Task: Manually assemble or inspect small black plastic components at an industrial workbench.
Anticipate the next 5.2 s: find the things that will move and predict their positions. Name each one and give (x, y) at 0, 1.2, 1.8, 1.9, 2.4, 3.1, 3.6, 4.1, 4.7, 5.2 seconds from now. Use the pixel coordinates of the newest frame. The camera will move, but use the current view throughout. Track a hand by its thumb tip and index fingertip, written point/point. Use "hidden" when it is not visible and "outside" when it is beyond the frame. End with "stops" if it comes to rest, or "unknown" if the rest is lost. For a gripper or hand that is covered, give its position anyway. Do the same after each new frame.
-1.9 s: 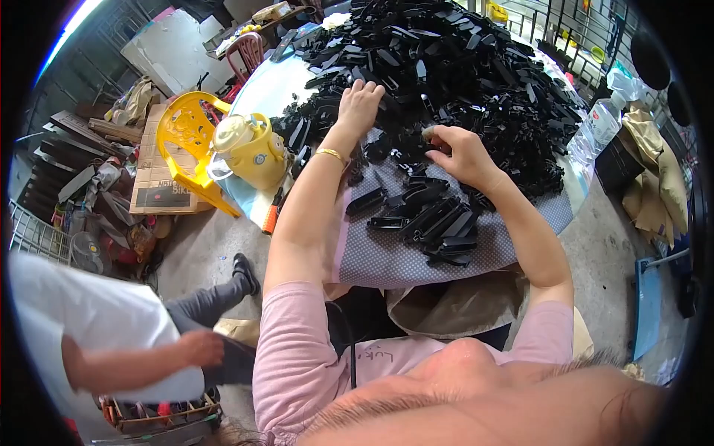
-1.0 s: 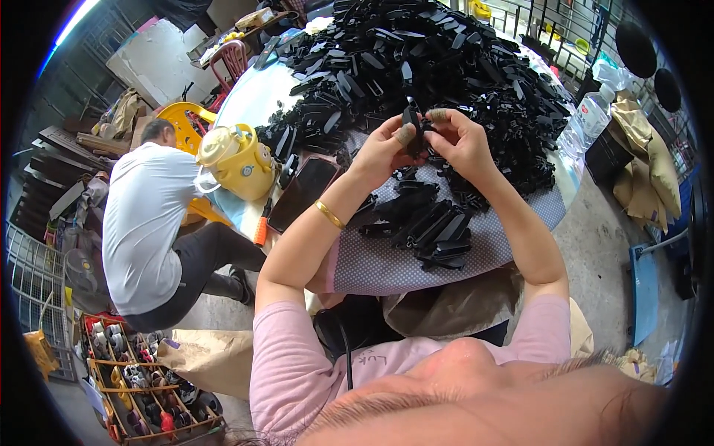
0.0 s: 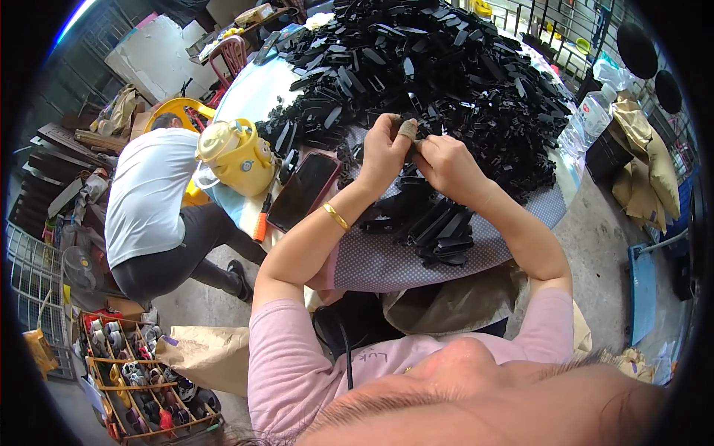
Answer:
large bunch of black plastic parts: (431, 225) (430, 258) (456, 288) (462, 293) hidden hidden hidden hidden hidden hidden
small bunch of black plastic parts: hidden (408, 204) (408, 204) (408, 204) (405, 204) (415, 224) (475, 276) hidden hidden hidden
small black plastic clip: hidden hidden hidden hidden hidden hidden hidden (477, 300) (441, 244) hidden
left hand: (412, 123)/(405, 127) (440, 283)/(428, 233) (447, 326)/(464, 313) (439, 331)/(458, 304) (409, 227)/(392, 199) (424, 254)/(402, 195) (457, 312)/(485, 298) (390, 222)/(393, 207) (317, 197)/(293, 157) (386, 132)/(374, 113)
right hand: (418, 160)/(421, 156) (447, 266)/(451, 253) (467, 320)/(472, 310) (469, 313)/(472, 300) (480, 290)/(478, 278) (422, 217)/(426, 203) (476, 297)/(485, 285) (479, 308)/(483, 299) (444, 255)/(447, 242) (416, 184)/(418, 175)

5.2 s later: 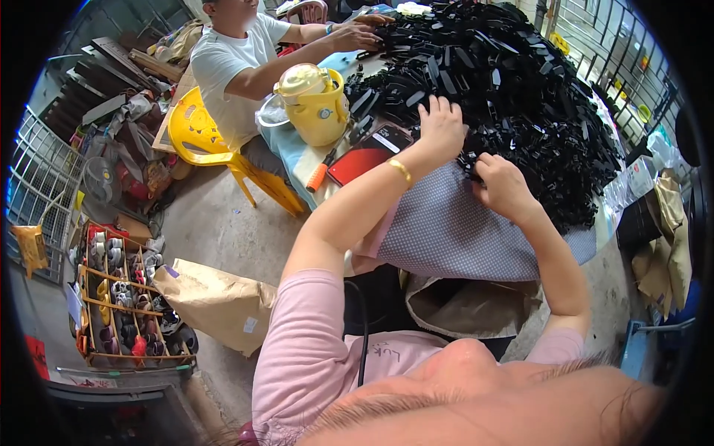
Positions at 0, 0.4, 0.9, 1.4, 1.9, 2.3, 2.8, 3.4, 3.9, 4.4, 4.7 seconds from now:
oblong black plastic part: hidden hidden (496, 147) (494, 143) (490, 151) (482, 139) (483, 212) stops
left hand: (460, 130)/(453, 109) (467, 128)/(457, 116) (485, 144)/(488, 144) (480, 139)/(490, 138) (486, 148)/(481, 144) (482, 138)/(472, 133) (480, 206)/(459, 192) (457, 111)/(451, 104) (478, 128)/(491, 136) (483, 132)/(492, 137) (486, 139)/(481, 139)
right hand: (476, 185)/(481, 177) (490, 182)/(492, 174) (496, 137)/(488, 126) (501, 149)/(500, 139) (491, 164)/(495, 162) (482, 177)/(481, 168) (482, 180)/(482, 173) (487, 159)/(492, 148) (500, 152)/(501, 136) (501, 155)/(505, 146) (491, 162)/(496, 156)

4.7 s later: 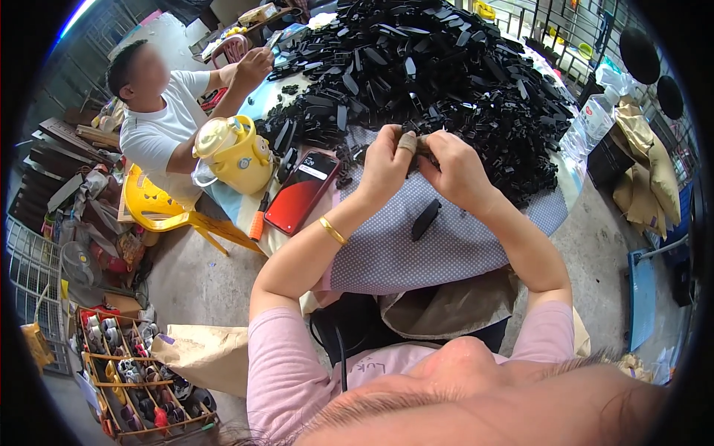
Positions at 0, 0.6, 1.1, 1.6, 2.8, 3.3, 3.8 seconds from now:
oblong black plastic part: (412, 149) (404, 145) (426, 214) stops
oblong black plastic part: hidden hidden hidden (410, 124) (410, 161) (416, 159) (412, 213)
left hand: (411, 136)/(407, 136) (409, 144)/(398, 141) (354, 118)/(328, 116) (400, 126)/(400, 117) (411, 133)/(402, 143) (418, 163)/(402, 172) (352, 115)/(361, 102)
right hand: (421, 159)/(425, 151) (436, 160)/(430, 154) (427, 178)/(428, 170) (432, 138)/(426, 132) (419, 169)/(427, 168) (440, 152)/(431, 146) (421, 174)/(423, 165)

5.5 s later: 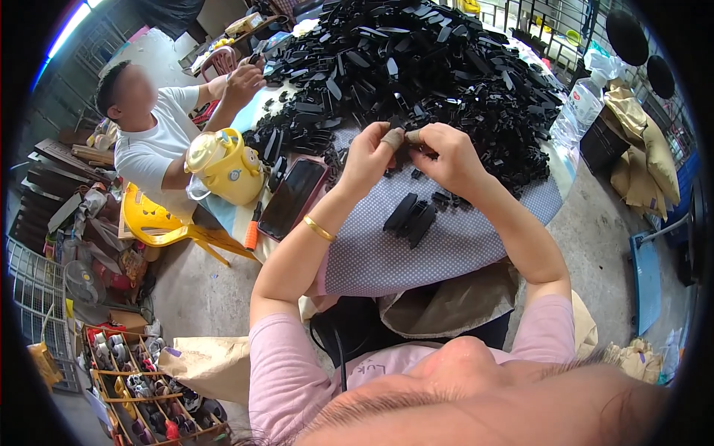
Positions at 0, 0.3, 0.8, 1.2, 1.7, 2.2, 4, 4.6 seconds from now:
oblong black plastic part: (400, 147) (398, 150) (388, 186) (387, 218) stops
oblong black plastic part: hidden hidden hidden hidden (387, 118) (410, 146) (400, 217) (400, 217)
left hand: (399, 135)/(401, 137) (398, 135)/(391, 138) (398, 182)/(383, 177) (346, 122)/(352, 114) (385, 131)/(384, 115) (394, 128)/(402, 117) (386, 110)/(371, 106) (392, 125)/(402, 120)
right hand: (414, 152)/(413, 142) (409, 166)/(412, 161) (436, 193)/(432, 184) (418, 149)/(415, 142) (420, 130)/(414, 125) (416, 137)/(420, 129) (413, 149)/(411, 137) (419, 134)/(418, 123)

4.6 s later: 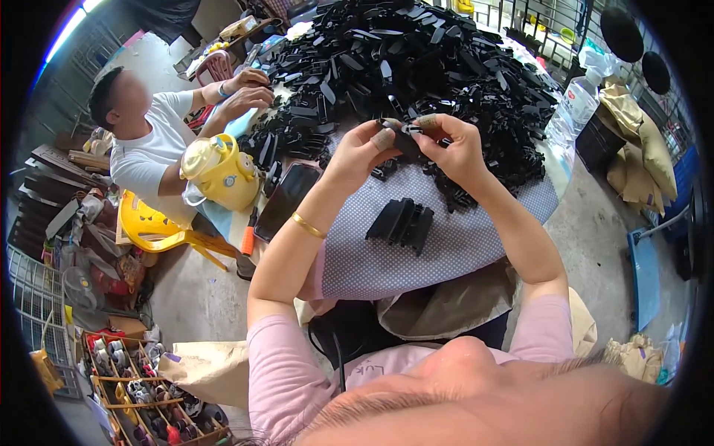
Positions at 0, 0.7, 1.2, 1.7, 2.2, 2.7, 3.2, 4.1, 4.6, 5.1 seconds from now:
oblong black plastic part: (405, 142) (394, 153) (366, 143) (375, 219) stops
oblong black plastic part: hidden hidden hidden hidden (393, 143) (396, 142) (395, 151) (380, 145) (362, 220) (362, 220)
left hand: (387, 129)/(397, 123) (392, 134)/(390, 130) (372, 129)/(364, 127) (382, 155)/(377, 149) (381, 152)/(384, 136) (384, 121)/(397, 122) (387, 126)/(396, 129) (381, 138)/(374, 138) (381, 143)/(388, 131) (388, 148)/(388, 133)
right hand: (415, 137)/(414, 126) (404, 164)/(410, 160) (396, 188)/(387, 176) (406, 153)/(404, 145) (424, 134)/(416, 115) (415, 133)/(409, 121) (409, 150)/(409, 139) (412, 181)/(421, 174) (416, 161)/(412, 148) (424, 131)/(421, 119)

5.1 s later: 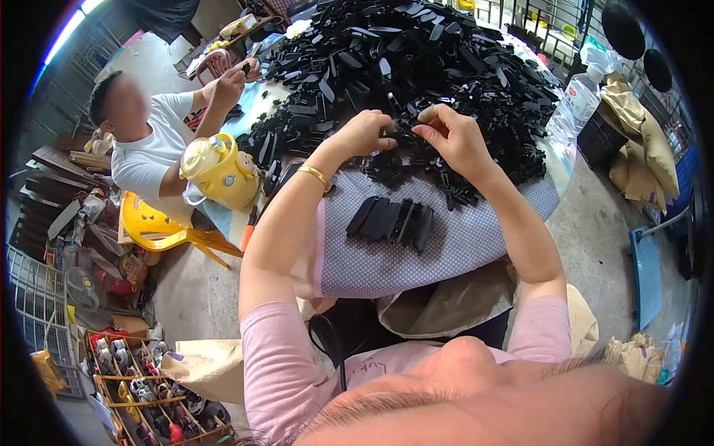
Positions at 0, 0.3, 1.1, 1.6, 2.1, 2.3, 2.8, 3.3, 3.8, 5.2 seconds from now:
oblong black plastic part: (395, 135) (397, 126) (398, 141) (394, 142) (396, 150) (392, 153) (392, 199) (396, 210) stops
oblong black plastic part: hidden hidden hidden hidden hidden hidden hidden (401, 128) (393, 129) (395, 142)
left hand: (387, 146)/(388, 131) (377, 130)/(380, 116) (384, 122)/(399, 123) (380, 122)/(397, 122) (391, 129)/(394, 131) (388, 130)/(388, 133) (403, 181)/(388, 188) (391, 134)/(395, 119) (397, 132)/(397, 121) (386, 121)/(396, 114)
right hand: (423, 129)/(421, 117) (419, 128)/(416, 115) (409, 139)/(408, 129) (408, 139)/(409, 130) (404, 156)/(408, 149) (401, 171)/(408, 168) (414, 178)/(412, 168) (427, 128)/(418, 115) (409, 131)/(406, 125) (408, 139)/(410, 132)

